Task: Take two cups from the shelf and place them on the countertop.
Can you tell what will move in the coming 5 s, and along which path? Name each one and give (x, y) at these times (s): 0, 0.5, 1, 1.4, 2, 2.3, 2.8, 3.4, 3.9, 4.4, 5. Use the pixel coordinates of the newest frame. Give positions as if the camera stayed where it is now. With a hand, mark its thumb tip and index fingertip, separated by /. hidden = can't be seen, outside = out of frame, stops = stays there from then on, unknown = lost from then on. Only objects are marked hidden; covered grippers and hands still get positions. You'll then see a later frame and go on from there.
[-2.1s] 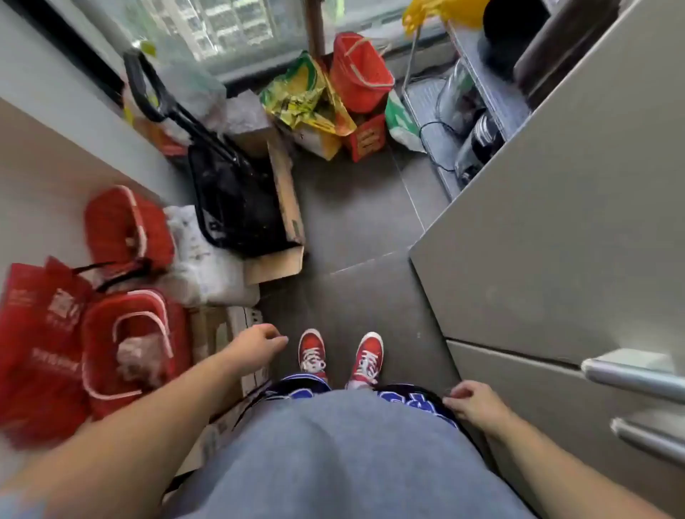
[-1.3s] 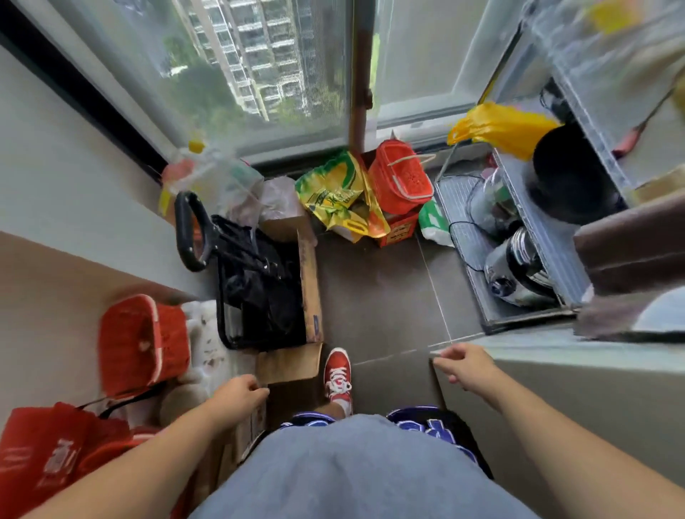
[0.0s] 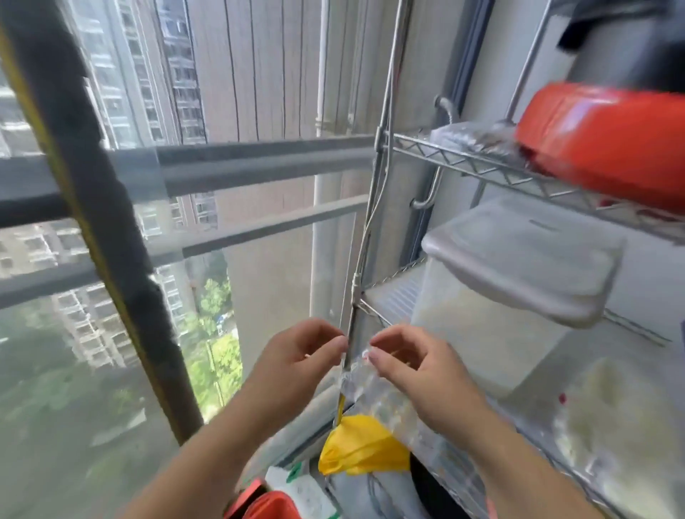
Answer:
left hand: (346, 341)/(348, 344) (491, 23)/(485, 28) outside outside outside outside outside (561, 226)/(569, 248) outside unknown
right hand: (369, 357)/(369, 348) (521, 37)/(531, 5) outside outside outside unknown

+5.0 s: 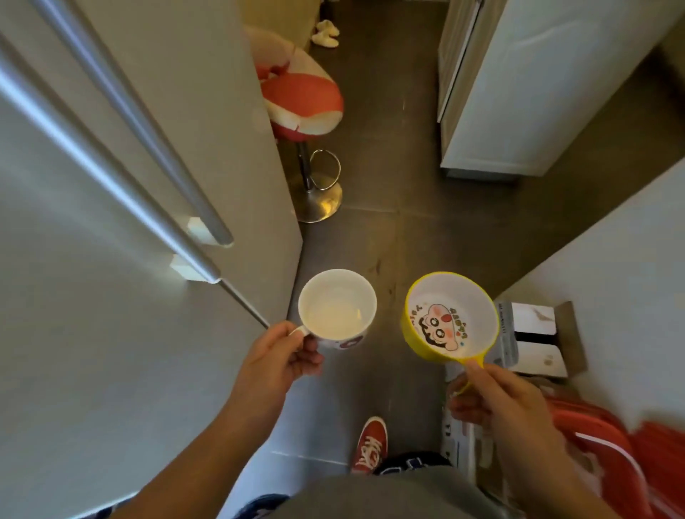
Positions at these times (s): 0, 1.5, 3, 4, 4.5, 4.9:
white patterned mug with handle: (337, 308) (518, 72) outside outside outside outside
yellow cartoon cup with handle: (449, 318) (580, 132) outside outside outside outside
left hand: (300, 329)/(314, 341) (500, 62)/(509, 65) outside outside outside outside
right hand: (468, 360)/(452, 381) (597, 111)/(585, 118) outside outside outside outside

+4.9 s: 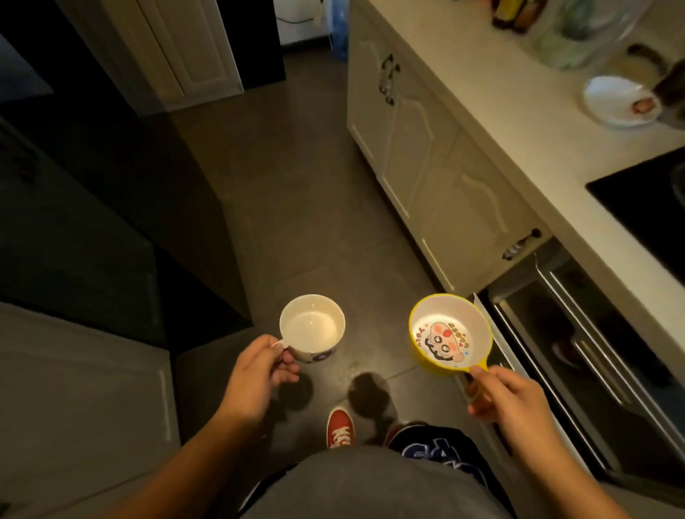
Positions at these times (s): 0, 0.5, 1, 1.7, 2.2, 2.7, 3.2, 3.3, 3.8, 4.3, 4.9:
white patterned mug with handle: (312, 327) (332, 184) (277, 132) (289, 30) outside outside outside outside outside stops
yellow cartoon cup with handle: (449, 334) (428, 229) (351, 125) (362, 86) (370, 21) (409, 6) (444, 13) (447, 15) (460, 24) (461, 29) (462, 32)
left hand: (276, 343)/(289, 357) (306, 193)/(323, 196) (255, 140)/(269, 141) (269, 31)/(276, 32) outside outside outside outside outside outside (411, 6)/outside
right hand: (471, 368)/(470, 395) (448, 231)/(447, 247) (364, 116)/(365, 123) (365, 69)/(362, 74) (374, 0)/(370, 5) outside outside outside (451, 2)/(440, 4) (452, 7)/(442, 8) (453, 12)/(444, 13)

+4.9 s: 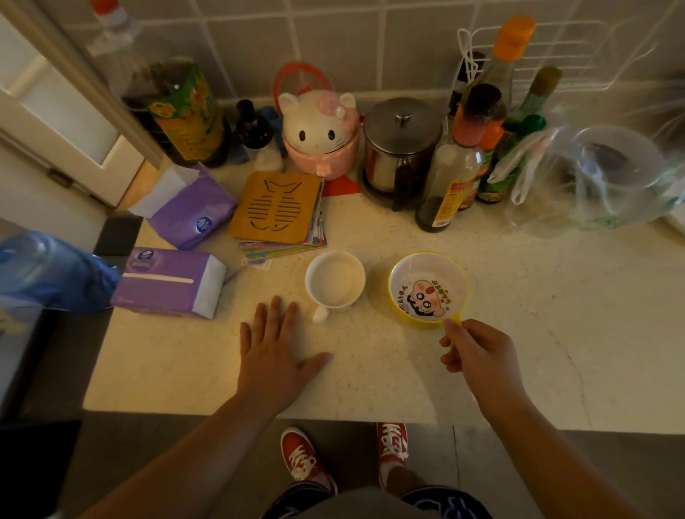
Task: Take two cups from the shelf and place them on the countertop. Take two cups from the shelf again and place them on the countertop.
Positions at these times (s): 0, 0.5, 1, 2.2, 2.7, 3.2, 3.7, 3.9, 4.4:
left hand: (327, 350)/(292, 300) (329, 351)/(293, 300) (320, 353)/(293, 307) outside outside outside outside outside outside
right hand: (449, 321)/(440, 339) (440, 312)/(431, 329) (449, 326)/(452, 323) outside outside outside outside outside outside

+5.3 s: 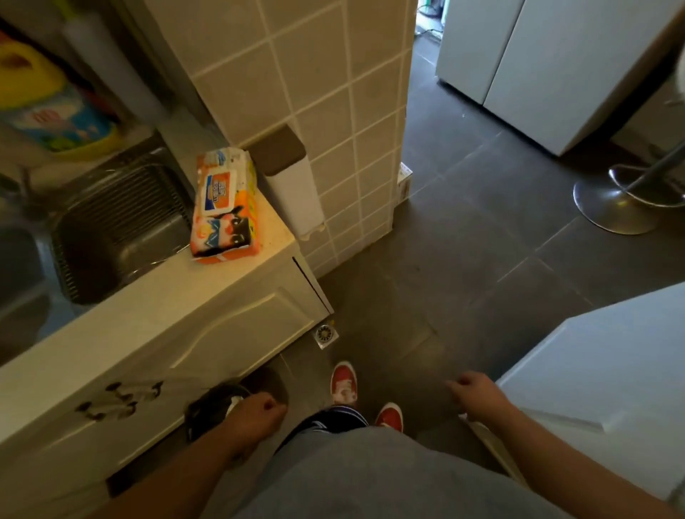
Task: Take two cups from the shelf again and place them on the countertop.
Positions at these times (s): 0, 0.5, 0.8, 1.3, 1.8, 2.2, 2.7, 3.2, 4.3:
left hand: (284, 406)/(278, 418) (359, 269)/(352, 274) (439, 203)/(436, 208) (467, 150)/(461, 157) (465, 102)/(460, 109) (492, 35)/(483, 45) (448, 17)/(448, 22) outside outside
right hand: (445, 383)/(448, 392) (510, 301)/(511, 312) (569, 297)/(572, 310) (592, 184)/(597, 191) (588, 100)/(596, 101) (603, 74)/(613, 72) (524, 3)/outside outside outside

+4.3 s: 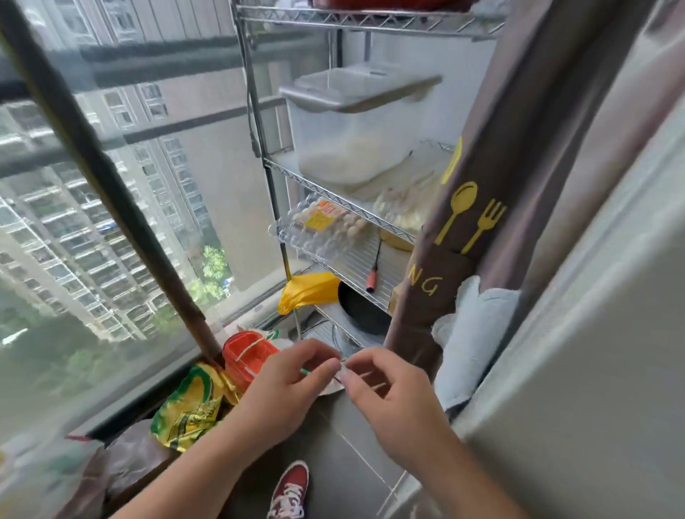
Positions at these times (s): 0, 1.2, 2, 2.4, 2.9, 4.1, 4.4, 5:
white patterned handleless cup: hidden outside outside outside outside (385, 454) outside hidden
left hand: (339, 361)/(344, 362) outside outside outside outside (347, 480)/(465, 473) outside unknown
right hand: (343, 375)/(344, 373) outside outside outside unknown

